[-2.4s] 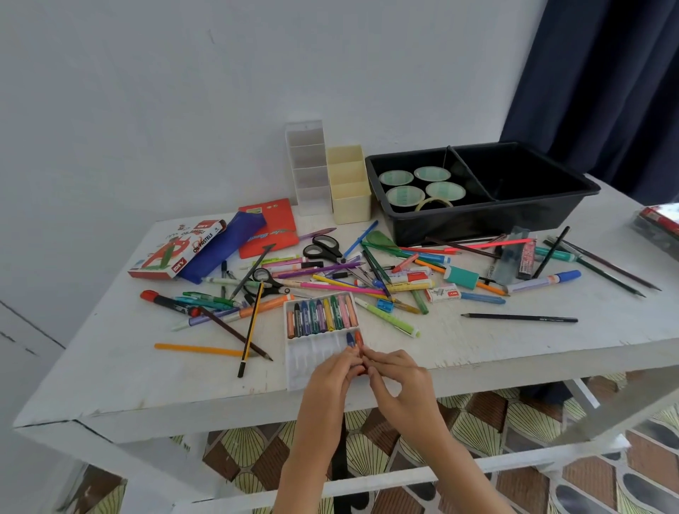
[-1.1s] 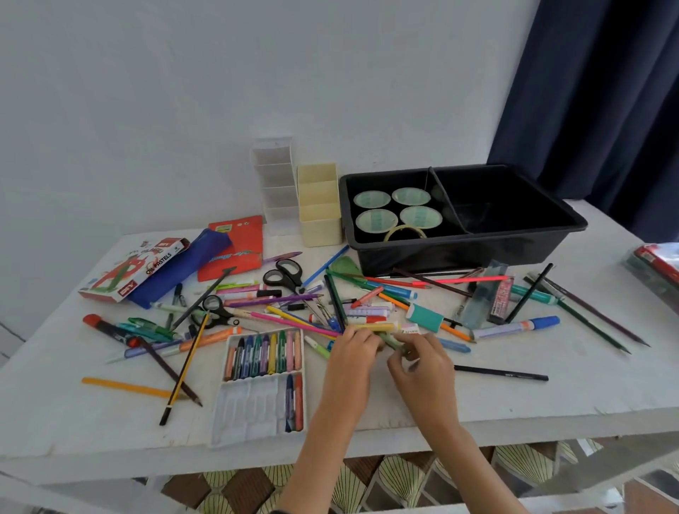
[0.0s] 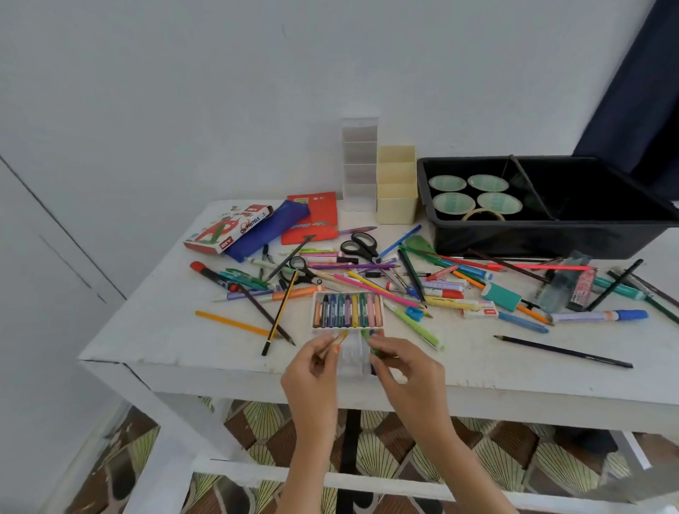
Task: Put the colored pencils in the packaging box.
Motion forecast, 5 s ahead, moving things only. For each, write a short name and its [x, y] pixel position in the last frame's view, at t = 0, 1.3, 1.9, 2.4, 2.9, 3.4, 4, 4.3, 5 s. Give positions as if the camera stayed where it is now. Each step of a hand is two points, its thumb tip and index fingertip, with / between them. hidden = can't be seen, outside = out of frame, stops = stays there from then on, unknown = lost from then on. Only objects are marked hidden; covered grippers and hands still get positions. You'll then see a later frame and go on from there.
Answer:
ochre yellow oil pastel: [334, 342] [355, 340] stops
light blue oil pastel: [523, 322] [523, 322] [523, 322] [523, 322] [523, 322] [523, 322] [619, 309] outside [638, 302]
orange pencil: [501, 298] [501, 298] [501, 298] [501, 298] [504, 298] [529, 308] stops
left hand: [336, 344]/[336, 332] [356, 355]/[363, 340] [428, 331]/[436, 321] [521, 307]/[531, 304] [551, 300]/[560, 299] [523, 292]/[544, 286] [572, 286]/[580, 279] [613, 286]/[616, 270] [606, 250]/[601, 240]
right hand: [374, 360]/[368, 342] [377, 375]/[362, 358] [478, 349]/[463, 330] [535, 314]/[529, 307] [548, 312]/[546, 314] [568, 317]/[564, 309] [610, 302]/[614, 300] outside [648, 308]/[645, 296]

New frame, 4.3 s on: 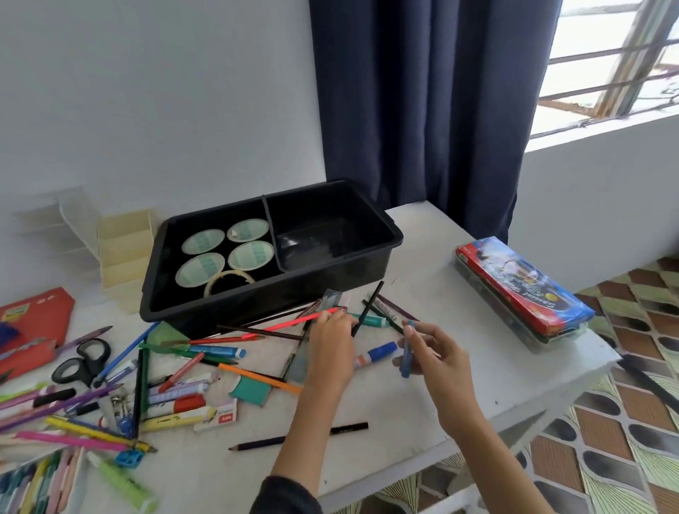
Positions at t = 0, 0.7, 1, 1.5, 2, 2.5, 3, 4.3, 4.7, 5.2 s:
light blue oil pastel: [407, 351] [367, 345] [340, 361] [137, 477] outside outside stops
gray oil pastel: hidden [322, 309] [246, 365] [47, 511] outside outside outside outside stops
brown oil pastel: hidden hidden hidden hidden [292, 317] [292, 317] [292, 317] [292, 317] [292, 317] [307, 307]
left hand: [353, 327]/[356, 307] [322, 302]/[321, 288] [265, 348]/[266, 344] [56, 508]/[56, 492] outside outside outside outside/[54, 508] [223, 410]/[231, 398] [292, 311]/[300, 299]
right hand: [408, 329]/[402, 326] [372, 352]/[369, 339] [337, 362]/[336, 352] [126, 492]/[130, 469] outside outside outside outside [285, 416]/[254, 410] [383, 350]/[358, 342]

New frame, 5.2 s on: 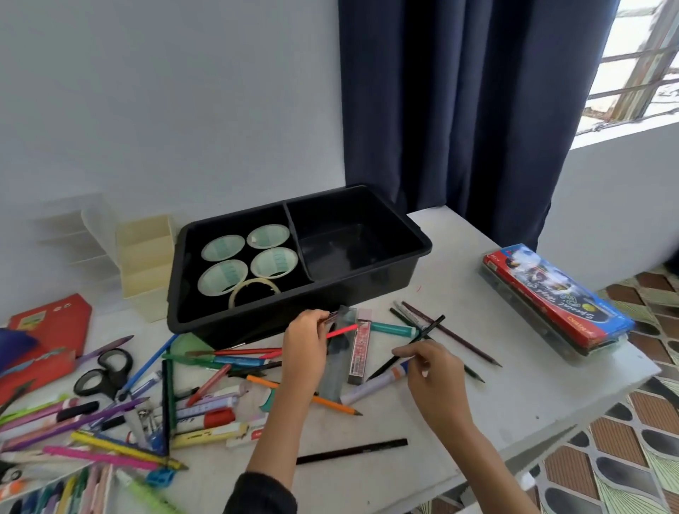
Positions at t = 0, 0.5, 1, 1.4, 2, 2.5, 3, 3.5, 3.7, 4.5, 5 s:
brown oil pastel: [333, 317] [338, 316] [332, 313] [284, 351] outside outside outside outside outside outside outside
white oil pastel: hidden hidden hidden [361, 334] outside outside outside outside outside stops
left hand: [319, 321]/[327, 309] [330, 319]/[330, 315] [328, 312]/[329, 302] [275, 355]/[273, 342] outside outside outside outside outside outside outside
right hand: [416, 362]/[391, 355] [421, 318]/[416, 316] [421, 311]/[425, 315] [368, 337]/[370, 323] [158, 513]/[165, 482] outside outside outside outside outside outside

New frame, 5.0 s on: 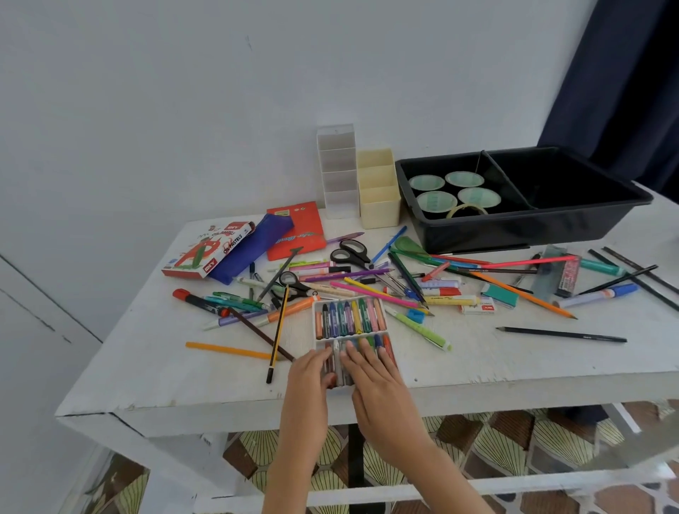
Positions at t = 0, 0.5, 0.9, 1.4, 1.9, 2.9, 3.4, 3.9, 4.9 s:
coral red oil pastel: [435, 272] [435, 272] [435, 272] [426, 271] [394, 267] hidden hidden hidden [327, 371]
left hand: [328, 370]/[330, 340] [348, 328]/[340, 301] [357, 322]/[350, 302] [382, 281]/[378, 265] [339, 292]/[340, 282] [317, 352]/[318, 334] [352, 333]/[344, 305] [344, 343]/[341, 314] [268, 294]/[274, 283]
right hand: [354, 384]/[343, 357] [361, 337]/[360, 319] [368, 329]/[362, 320] [438, 279]/[420, 257] [395, 268]/[390, 243] [328, 357]/[326, 347] [353, 339]/[354, 302] [369, 332]/[362, 301] [299, 297]/[287, 283]

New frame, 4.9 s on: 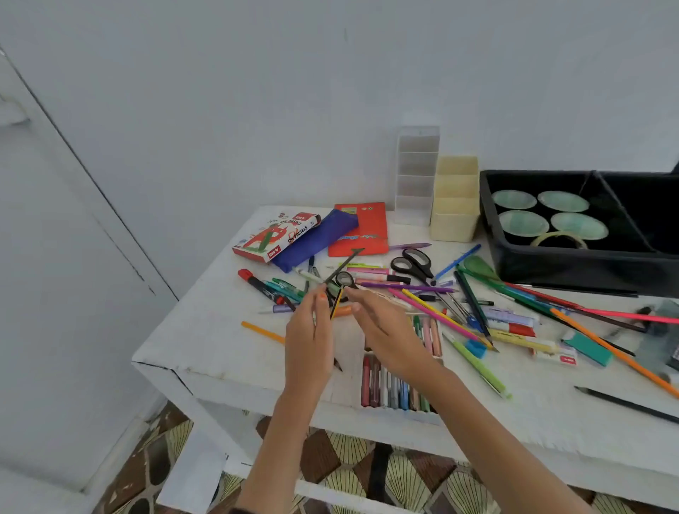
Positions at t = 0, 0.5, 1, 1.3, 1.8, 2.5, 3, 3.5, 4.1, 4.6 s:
oil pastels cardboard box: [276, 236] [278, 233] [279, 232] [294, 225] [355, 282] [355, 321] [338, 345] [299, 346] [275, 333] [273, 341]
white plastic pastel tray: [403, 364] [403, 364] [403, 364] [403, 364] [403, 364] [403, 364] [403, 364] [412, 356] [406, 330] [405, 335]
left hand: [321, 293]/[329, 282] [243, 230]/[244, 228] [245, 231]/[231, 229] [260, 220]/[236, 209] [306, 278]/[287, 250] [305, 312]/[289, 279] [371, 402]/[377, 303] [333, 376]/[328, 296] [300, 364]/[304, 288] [294, 373]/[304, 301]
right hand: [351, 302]/[342, 285] [300, 227]/[295, 224] [277, 229]/[311, 211] [285, 228]/[340, 202] [403, 290]/[419, 271] [407, 321]/[398, 315] [374, 343]/[391, 326] [410, 307]/[400, 306] [444, 306]/[450, 299] [386, 363]/[372, 291]

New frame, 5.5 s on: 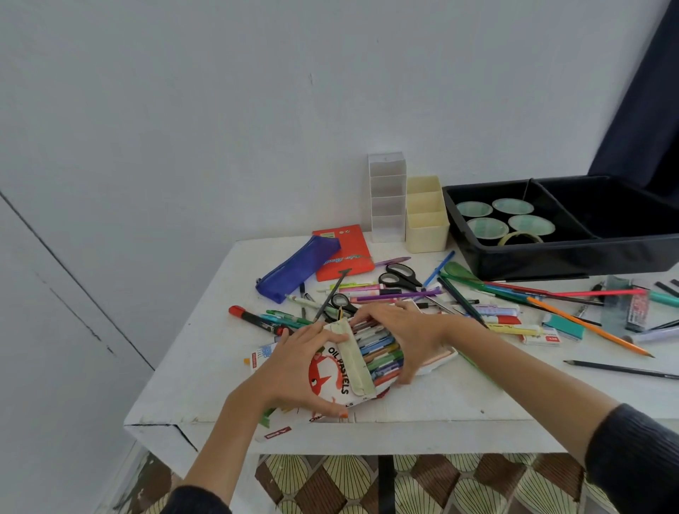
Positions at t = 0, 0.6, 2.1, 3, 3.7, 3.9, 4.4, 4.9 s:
oil pastels cardboard box: [308, 376] [317, 375] [393, 301] [393, 296] [596, 297] outside outside outside
left hand: [348, 408]/[348, 336] [358, 403]/[352, 333] [360, 261]/[351, 240] [362, 320]/[355, 296] [536, 292]/[538, 268] [651, 327]/[654, 305] outside outside
right hand: [390, 382]/[353, 320] [386, 333]/[383, 292] [433, 269]/[425, 266] [424, 331]/[430, 312] [664, 339]/[657, 332] outside outside outside

